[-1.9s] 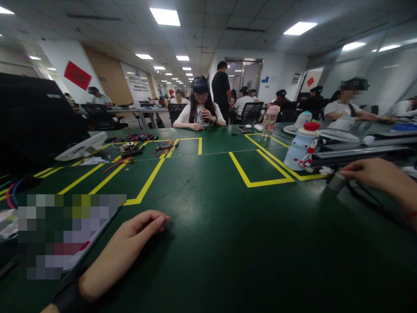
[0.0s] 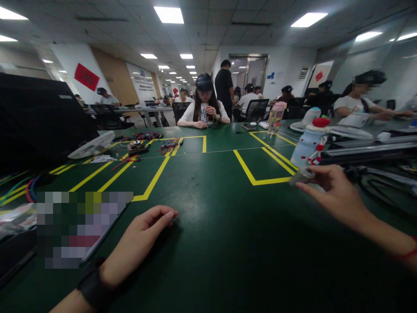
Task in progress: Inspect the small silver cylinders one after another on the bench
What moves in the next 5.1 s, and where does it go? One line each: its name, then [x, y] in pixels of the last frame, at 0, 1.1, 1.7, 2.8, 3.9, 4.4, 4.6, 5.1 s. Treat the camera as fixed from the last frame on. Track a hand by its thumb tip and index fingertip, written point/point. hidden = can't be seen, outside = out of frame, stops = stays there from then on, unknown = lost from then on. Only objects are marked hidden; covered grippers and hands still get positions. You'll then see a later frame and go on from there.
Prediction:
small silver cylinder: [300, 178] [227, 218] [229, 219] [246, 200] [352, 182] stops
tiny metal nut: hidden [224, 207] [221, 226] [220, 227] [220, 227] hidden hidden hidden
left hand: [174, 212]/[178, 217] [222, 204]/[225, 208] [220, 228]/[223, 223] [185, 211]/[185, 204] [183, 211]/[184, 203] [184, 210]/[186, 206] stops
right hand: [301, 186]/[308, 169] [230, 236]/[223, 210] [232, 234]/[226, 209] [248, 191]/[237, 188] [235, 225]/[229, 213] [340, 165]/[345, 164] unknown

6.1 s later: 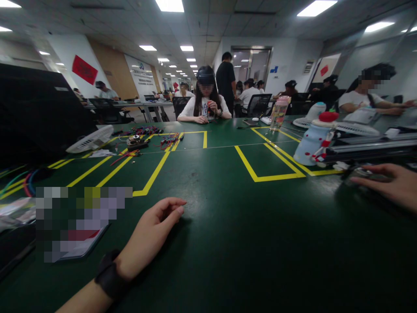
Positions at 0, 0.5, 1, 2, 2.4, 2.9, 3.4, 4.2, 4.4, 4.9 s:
small silver cylinder: [358, 176] [295, 181] [232, 238] [229, 218] [230, 219] [231, 219] [320, 180] [351, 180] stops
tiny metal nut: hidden hidden hidden hidden [231, 211] [223, 227] [221, 227] hidden hidden hidden
left hand: [186, 206]/[186, 203] [198, 210]/[198, 200] [231, 247]/[238, 225] [231, 232]/[231, 215] [230, 210]/[234, 212] [227, 230]/[226, 226] [167, 207]/[171, 205] [164, 214]/[166, 214] stops
right hand: [353, 175]/[366, 171] [297, 187]/[301, 171] [238, 220]/[227, 228] [235, 233]/[227, 204] [230, 235]/[225, 211] [231, 235]/[226, 209] [313, 181]/[320, 169] [222, 229]/[220, 225] [282, 177]/[278, 174] [358, 169]/[360, 170]

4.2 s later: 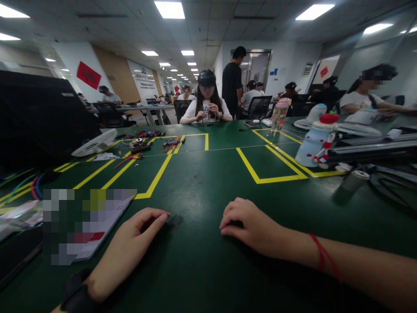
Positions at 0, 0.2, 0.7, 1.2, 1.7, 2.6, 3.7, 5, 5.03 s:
small silver cylinder: [355, 181] [355, 181] [355, 181] [355, 181] [355, 181] [359, 179] [235, 232] [231, 221] [231, 221]
left hand: [167, 216]/[169, 216] [169, 216]/[171, 216] [168, 218]/[171, 216] [170, 218]/[172, 218] [170, 219]/[172, 217] [169, 220]/[171, 218] [233, 240]/[236, 222] [233, 211]/[236, 214] [232, 210]/[235, 214]
right hand: [226, 231]/[223, 227] [284, 179]/[280, 176] [360, 170]/[363, 171] [357, 168]/[367, 171] [355, 170]/[363, 172] [352, 181]/[367, 170] [245, 217]/[228, 230] [232, 237]/[227, 213] [232, 237]/[227, 214]

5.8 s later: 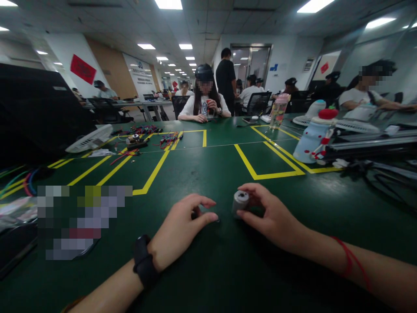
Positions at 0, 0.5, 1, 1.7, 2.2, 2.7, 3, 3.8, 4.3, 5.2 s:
small silver cylinder: [240, 203] [352, 174] [350, 175] [350, 175] [350, 175] [350, 175] [350, 175] [348, 175] [254, 200] [217, 207]
left hand: [215, 214]/[215, 207] [162, 203]/[164, 205] [167, 208]/[168, 211] [168, 211]/[170, 215] [168, 212]/[169, 216] [167, 212]/[169, 217] [167, 212]/[169, 216] [167, 213]/[170, 217] [216, 234]/[219, 204] [226, 220]/[218, 212]
right hand: [243, 212]/[240, 190] [343, 173]/[354, 164] [256, 220]/[244, 203] [353, 165]/[354, 165] [358, 163]/[362, 165] [357, 164]/[362, 166] [357, 163]/[364, 166] [348, 171]/[363, 167] [261, 187]/[256, 188] [243, 217]/[228, 194]

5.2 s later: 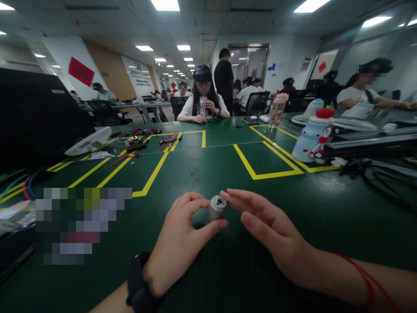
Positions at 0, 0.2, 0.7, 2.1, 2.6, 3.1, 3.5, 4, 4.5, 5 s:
small silver cylinder: [217, 208] [219, 211] [225, 218] [349, 174] [349, 174] [349, 174] [349, 174] [349, 174] [348, 173] [226, 211]
tiny metal nut: hidden hidden [225, 209] [222, 223] hidden hidden hidden hidden hidden hidden
left hand: [225, 221]/[218, 212] [230, 223]/[226, 218] [223, 211]/[226, 207] [154, 203]/[157, 201] [157, 205]/[159, 205] stops
right hand: [242, 217]/[227, 194] [236, 221]/[222, 199] [226, 235]/[222, 202] unknown

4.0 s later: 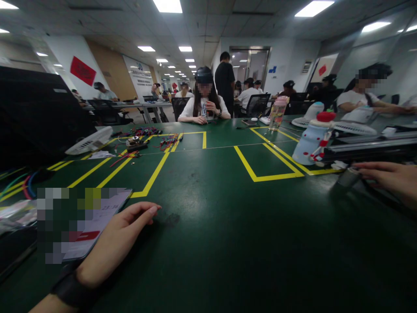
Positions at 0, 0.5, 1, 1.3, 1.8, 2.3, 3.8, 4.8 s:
small silver cylinder: [349, 177] [349, 176] [227, 213] [227, 212] [229, 211] [237, 205] [349, 177] [349, 177]
tiny metal nut: hidden hidden hidden hidden [217, 195] [222, 219] hidden hidden
left hand: [158, 209]/[160, 207] [157, 209]/[159, 207] [159, 209]/[160, 208] [200, 210]/[206, 203] [219, 199]/[221, 201] [219, 215]/[219, 210] [158, 203]/[159, 201] [157, 205]/[158, 203]
right hand: [361, 171]/[359, 168] [346, 173]/[358, 168] [233, 222]/[227, 206] [229, 226]/[227, 198] [231, 223]/[226, 202] [241, 211]/[238, 193] [359, 171]/[362, 170] [358, 171]/[357, 167]

